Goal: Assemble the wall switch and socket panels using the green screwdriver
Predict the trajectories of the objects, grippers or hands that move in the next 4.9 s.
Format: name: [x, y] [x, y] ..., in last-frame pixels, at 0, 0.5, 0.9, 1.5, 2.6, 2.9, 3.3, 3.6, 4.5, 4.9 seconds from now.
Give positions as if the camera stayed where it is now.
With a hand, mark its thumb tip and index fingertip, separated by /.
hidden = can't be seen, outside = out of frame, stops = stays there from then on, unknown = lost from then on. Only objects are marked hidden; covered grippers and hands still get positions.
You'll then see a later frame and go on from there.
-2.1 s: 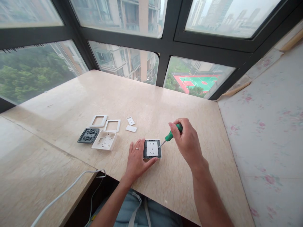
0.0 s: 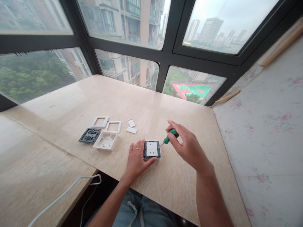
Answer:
green-handled screwdriver: [168, 138] [170, 141] [167, 139] [161, 139] [165, 139] [165, 139] [166, 138] [168, 139] [165, 140] [164, 141]
left hand: [155, 158]/[146, 140] [155, 158]/[146, 141] [155, 157]/[146, 140] [150, 148]/[148, 133] [156, 159]/[150, 137] [156, 159]/[149, 137] [155, 158]/[149, 137] [155, 158]/[150, 138] stops
right hand: [170, 133]/[166, 121] [169, 128]/[173, 127] [167, 133]/[170, 127] [158, 135]/[161, 126] [166, 131]/[164, 120] [161, 130]/[163, 122] [168, 133]/[163, 120] [165, 130]/[165, 121] [165, 132]/[164, 128] [163, 135]/[159, 122]

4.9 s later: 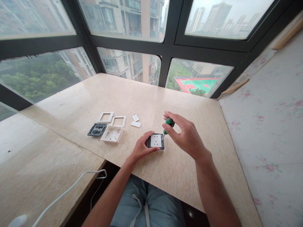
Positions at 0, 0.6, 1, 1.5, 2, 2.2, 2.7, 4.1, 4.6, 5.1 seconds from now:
right hand: [166, 124]/[162, 112] [167, 125]/[161, 113] [163, 123]/[167, 116] [167, 123]/[163, 113] [165, 121]/[170, 114] [166, 120]/[169, 112] [166, 121]/[164, 114] [166, 121]/[162, 113] stops

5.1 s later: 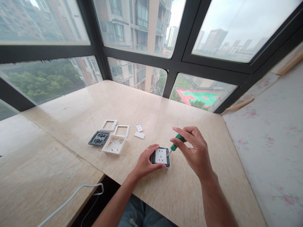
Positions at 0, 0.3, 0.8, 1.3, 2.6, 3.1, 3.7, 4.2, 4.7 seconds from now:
right hand: [175, 139]/[173, 129] [178, 139]/[173, 128] [179, 139]/[175, 127] [176, 140]/[179, 132] [180, 142]/[177, 130] [175, 141]/[181, 131] [180, 143]/[177, 133] [181, 136]/[174, 125] [181, 139]/[175, 126]

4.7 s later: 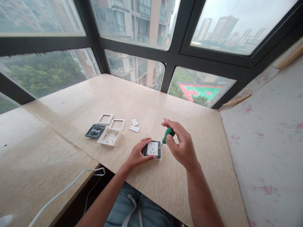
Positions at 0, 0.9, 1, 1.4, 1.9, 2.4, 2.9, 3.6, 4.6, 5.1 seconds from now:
green-handled screwdriver: [166, 139] [157, 136] [155, 138] [153, 138] [152, 138] [150, 142] [152, 143] [144, 142] [144, 141] [146, 139]
right hand: [167, 133]/[162, 120] [159, 133]/[159, 122] [155, 135]/[155, 124] [153, 136]/[153, 124] [149, 139]/[147, 125] [151, 138]/[148, 121] [149, 137]/[148, 124] [148, 139]/[143, 129] [147, 138]/[142, 126] [149, 135]/[146, 123]

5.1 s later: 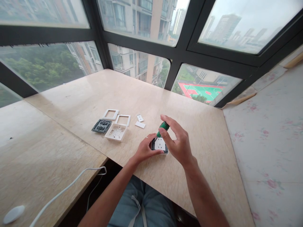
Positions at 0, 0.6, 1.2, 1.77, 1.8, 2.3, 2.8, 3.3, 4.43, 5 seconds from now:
right hand: [163, 129]/[159, 117] [165, 131]/[160, 119] [171, 127]/[165, 117] [166, 128]/[171, 117] [165, 128]/[171, 118] [166, 127]/[166, 119] [165, 129]/[161, 120] [162, 131]/[158, 123] [160, 133]/[165, 122] [161, 131]/[163, 122]

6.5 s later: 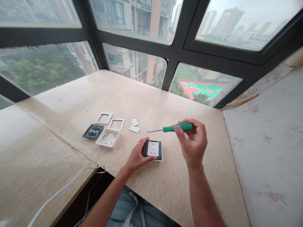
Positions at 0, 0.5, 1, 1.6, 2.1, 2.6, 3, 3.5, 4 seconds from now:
green-handled screwdriver: [171, 129] [161, 129] [154, 132] [152, 132] [152, 132] [152, 132] [152, 132] [153, 132] [177, 131]
left hand: [155, 157]/[149, 138] [157, 162]/[152, 139] [156, 162]/[154, 142] [155, 164]/[153, 141] [155, 159]/[151, 139] stops
right hand: [175, 128]/[184, 121] [164, 129]/[170, 127] [159, 137]/[161, 131] [162, 133]/[160, 129] [158, 146]/[157, 150] [158, 145]/[158, 151] [158, 146]/[158, 151] [159, 139]/[158, 135] [176, 128]/[181, 122]

